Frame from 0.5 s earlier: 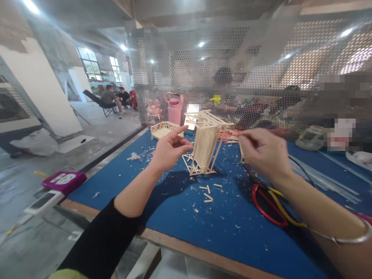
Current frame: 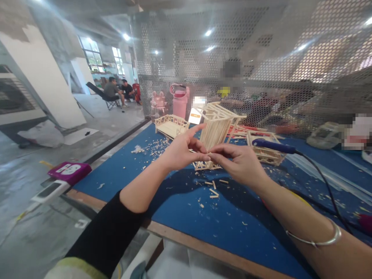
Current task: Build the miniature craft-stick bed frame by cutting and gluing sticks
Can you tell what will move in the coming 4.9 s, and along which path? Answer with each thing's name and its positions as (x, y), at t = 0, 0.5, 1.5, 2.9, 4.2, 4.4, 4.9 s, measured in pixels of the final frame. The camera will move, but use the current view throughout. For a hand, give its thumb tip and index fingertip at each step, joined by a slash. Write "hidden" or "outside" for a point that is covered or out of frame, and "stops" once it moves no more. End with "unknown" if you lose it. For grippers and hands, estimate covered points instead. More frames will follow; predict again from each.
short wooden stick piece: (207, 154) (202, 165) (200, 163) (200, 160) hidden hidden hidden
short wooden stick piece: (214, 185) (214, 185) (214, 185) (214, 185) (214, 184) (214, 184) (212, 162)
left hand: (208, 158)/(204, 128) (197, 175)/(195, 171) (198, 173)/(194, 171) (203, 163)/(198, 165) (197, 174)/(193, 167) (197, 174)/(193, 166) (190, 163)/(195, 158)
right hand: (211, 156)/(207, 158) (208, 165)/(203, 167) (204, 163)/(201, 166) (208, 164)/(198, 161) (217, 182)/(209, 183) (219, 182)/(216, 186) (215, 168)/(210, 167)

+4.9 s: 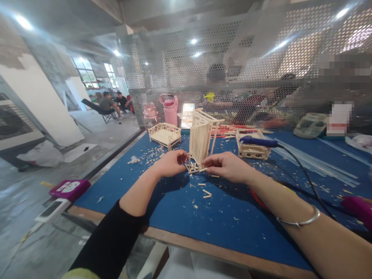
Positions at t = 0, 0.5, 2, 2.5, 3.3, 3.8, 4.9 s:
long craft-stick bed frame: (201, 140) (201, 139) (201, 139) (201, 140) (200, 140) (207, 137) (207, 153)
short wooden stick piece: (202, 165) (194, 160) (195, 162) (196, 161) (204, 155) (231, 177) (231, 177)
left hand: (183, 169)/(188, 163) (191, 166)/(189, 164) (193, 166)/(189, 171) (192, 165)/(189, 170) (192, 174)/(189, 167) (185, 156)/(184, 159) (181, 142)/(181, 141)
right hand: (206, 170)/(201, 170) (199, 160)/(194, 162) (199, 163)/(195, 165) (202, 163)/(196, 162) (210, 155)/(206, 157) (231, 154)/(230, 149) (225, 159)/(229, 152)

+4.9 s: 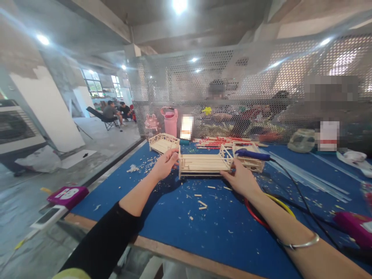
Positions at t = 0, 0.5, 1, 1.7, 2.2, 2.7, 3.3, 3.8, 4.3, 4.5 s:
short wooden stick piece: (228, 189) (228, 189) (228, 189) (228, 189) (228, 189) (227, 187) (198, 169) (193, 167) stops
left hand: (180, 153)/(180, 151) (172, 148)/(175, 152) (181, 153)/(180, 157) (177, 151)/(178, 156) (180, 152)/(181, 160) (177, 150)/(179, 156) (178, 151)/(181, 156) (180, 151)/(185, 152) (184, 153)/(190, 158) (184, 154)/(190, 158)
right hand: (223, 170)/(226, 163) (200, 169)/(196, 167) (195, 169)/(191, 162) (207, 161)/(209, 172) (238, 148)/(232, 156) (231, 190)/(230, 195) (198, 171)/(196, 169) (195, 168)/(195, 167) stops

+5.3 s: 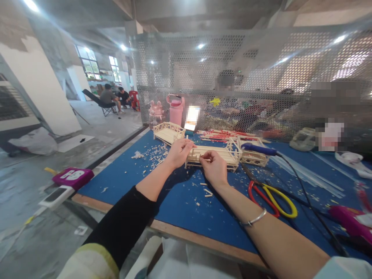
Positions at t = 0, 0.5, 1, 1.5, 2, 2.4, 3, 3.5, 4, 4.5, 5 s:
left hand: (192, 141)/(198, 149) (192, 141)/(197, 148) (191, 140)/(197, 148) (190, 141)/(197, 147) (191, 142)/(197, 148) (191, 142)/(197, 148) (191, 142)/(197, 148) (191, 142)/(197, 149) (182, 137)/(185, 141) (189, 142)/(188, 146) (188, 143)/(190, 145)
right hand: (201, 157)/(202, 158) (200, 157)/(203, 159) (201, 157)/(202, 159) (201, 157)/(202, 159) (200, 157)/(198, 153) (200, 157)/(198, 152) (200, 158)/(197, 152) (199, 157)/(197, 153) (219, 149)/(218, 151) (243, 154)/(241, 157) (238, 156)/(236, 158)

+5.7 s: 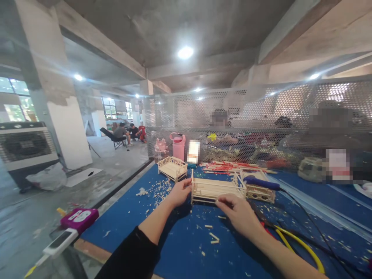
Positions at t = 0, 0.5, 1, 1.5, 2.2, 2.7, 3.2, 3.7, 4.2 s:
left hand: (197, 186)/(201, 182) (193, 186)/(195, 185) (191, 185)/(194, 188) (195, 195)/(192, 197) (190, 191)/(191, 196) (191, 180)/(195, 173) (194, 184)/(201, 178) (196, 189)/(205, 185) (197, 190)/(206, 186)
right hand: (217, 198)/(217, 203) (209, 190)/(208, 190) (210, 191)/(208, 190) (211, 191)/(209, 190) (207, 189)/(205, 189) (206, 189)/(205, 191) stops

